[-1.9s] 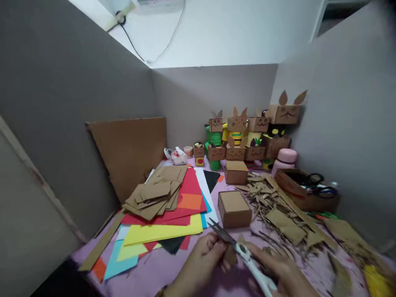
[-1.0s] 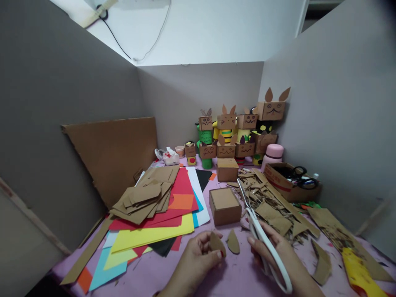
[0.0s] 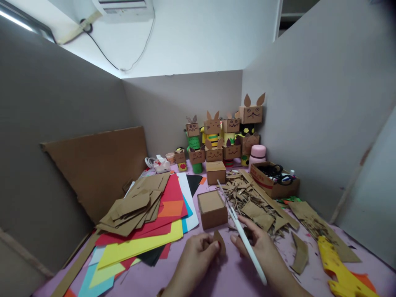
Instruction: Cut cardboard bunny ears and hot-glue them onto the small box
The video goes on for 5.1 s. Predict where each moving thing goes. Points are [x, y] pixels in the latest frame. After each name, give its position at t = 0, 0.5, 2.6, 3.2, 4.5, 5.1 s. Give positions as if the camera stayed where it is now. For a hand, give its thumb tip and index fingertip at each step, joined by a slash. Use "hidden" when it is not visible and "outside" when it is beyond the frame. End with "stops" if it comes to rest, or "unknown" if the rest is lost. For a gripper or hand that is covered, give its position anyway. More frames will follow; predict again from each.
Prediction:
white-handled scissors: [237, 223] [222, 247] [223, 253] [223, 252] hidden [231, 231]
cardboard bunny ear: [219, 243] [200, 243] [200, 249] [200, 250] [203, 245] [220, 255]
cardboard bunny ear: [193, 250] [186, 251] [191, 264] [192, 264] [194, 265] [205, 259]
left hand: [221, 242]/[220, 253] [202, 236]/[200, 247] [201, 240]/[203, 250] [201, 237]/[206, 249] [205, 239]/[204, 252] [209, 248]/[208, 242]
right hand: [231, 236]/[232, 216] [230, 272]/[216, 245] [232, 279]/[219, 246] [233, 274]/[219, 245] unknown

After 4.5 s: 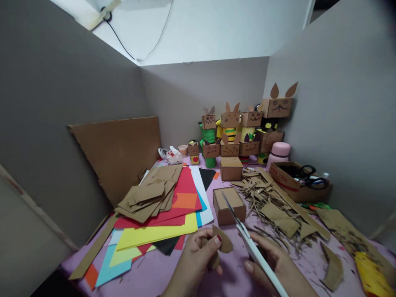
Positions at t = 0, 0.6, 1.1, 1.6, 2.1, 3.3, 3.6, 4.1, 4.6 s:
cardboard bunny ear: [223, 241] [239, 254] [243, 247] [242, 246] [243, 245] [243, 245] [244, 245] [243, 244] [242, 248]
cardboard bunny ear: [213, 261] [222, 256] [220, 252] [222, 250] [226, 247] [228, 246] [229, 245] [229, 245] [226, 248]
left hand: [226, 236]/[223, 249] [228, 245]/[225, 238] [236, 258]/[229, 238] [235, 258]/[230, 245] [237, 254]/[234, 247] [227, 239]/[240, 241] [231, 243]/[240, 240] [232, 245]/[239, 240] [241, 255]/[242, 259]

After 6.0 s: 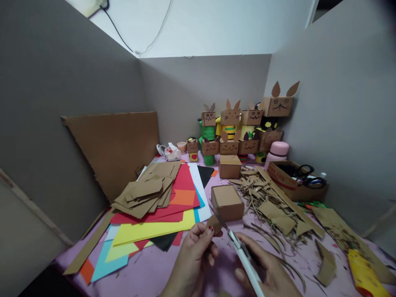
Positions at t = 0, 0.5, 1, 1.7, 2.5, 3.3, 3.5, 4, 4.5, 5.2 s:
cardboard bunny ear: [214, 225] [213, 228] [214, 231] [215, 235] [213, 233] [216, 236] stops
left hand: [217, 227]/[211, 236] [222, 231]/[221, 238] [226, 236]/[225, 245] [220, 230]/[221, 242] [218, 227]/[218, 235] [219, 228]/[219, 239] [219, 229]/[219, 240] [219, 228]/[220, 239] [220, 229]/[219, 239] [221, 233]/[220, 242]
right hand: [236, 271]/[229, 237] [236, 277]/[229, 238] [238, 275]/[230, 240] [239, 275]/[232, 241] [240, 276]/[230, 239] [243, 273]/[234, 240] stops

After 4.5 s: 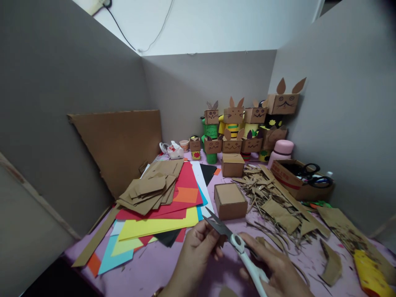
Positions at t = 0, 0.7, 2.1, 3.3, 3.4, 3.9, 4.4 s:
left hand: [223, 226]/[222, 236] [225, 230]/[223, 239] [227, 235]/[222, 247] [221, 233]/[225, 239] [222, 233]/[225, 239] [223, 234]/[226, 237] [225, 241]/[227, 243]
right hand: [246, 271]/[236, 236] [247, 271]/[235, 240] [245, 275]/[231, 246] stops

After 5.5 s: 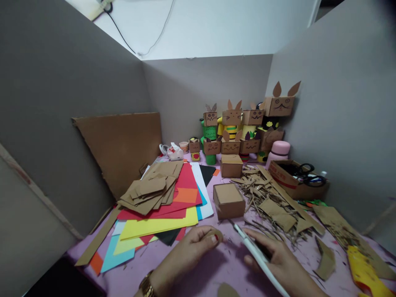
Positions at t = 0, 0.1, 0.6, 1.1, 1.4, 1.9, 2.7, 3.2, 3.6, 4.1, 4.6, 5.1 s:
white-handled scissors: [243, 237] [248, 232] [249, 234] [238, 247] [235, 241] stops
cardboard bunny ear: [215, 236] [215, 234] [224, 248] [230, 255] [240, 266] [247, 229] [239, 192] stops
cardboard bunny ear: [227, 290] [227, 290] [227, 290] [227, 290] [227, 290] [224, 243] [220, 194] stops
left hand: [222, 238]/[220, 247] [222, 235]/[220, 244] [231, 251]/[232, 255] [233, 267]/[235, 266] [241, 278]/[239, 280] outside/[230, 296] [221, 193]/[221, 194] [222, 198]/[222, 200] [221, 198]/[220, 201] [216, 189]/[221, 196] [221, 197]/[220, 201] [221, 198]/[220, 200]
right hand: [244, 260]/[235, 232] [245, 251]/[239, 225] [248, 251]/[242, 223] [253, 262]/[240, 243] [243, 265]/[246, 273] [250, 227]/[253, 233] [243, 193]/[242, 194] [242, 196]/[241, 195] stops

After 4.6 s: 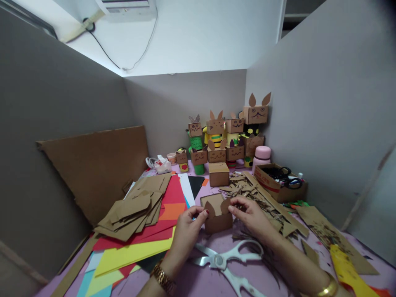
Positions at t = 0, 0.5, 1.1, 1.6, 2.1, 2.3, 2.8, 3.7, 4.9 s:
cardboard bunny ear: [226, 205] [226, 207] [224, 207] [223, 206] [225, 205] [228, 199] [226, 217] [229, 206] [227, 211]
left hand: [208, 211]/[208, 216] [209, 213]/[208, 215] [209, 214]/[208, 215] [209, 213]/[209, 215] [208, 209]/[206, 206] [209, 214]/[207, 217] [223, 225]/[226, 235] [218, 223]/[225, 217] [221, 220]/[225, 218]
right hand: [229, 208]/[229, 208] [229, 208]/[228, 210] [229, 207]/[224, 209] [228, 210]/[227, 212] [227, 207]/[229, 209] [229, 203]/[230, 206] [227, 214]/[228, 218] [229, 205]/[227, 208] [229, 208]/[224, 210]

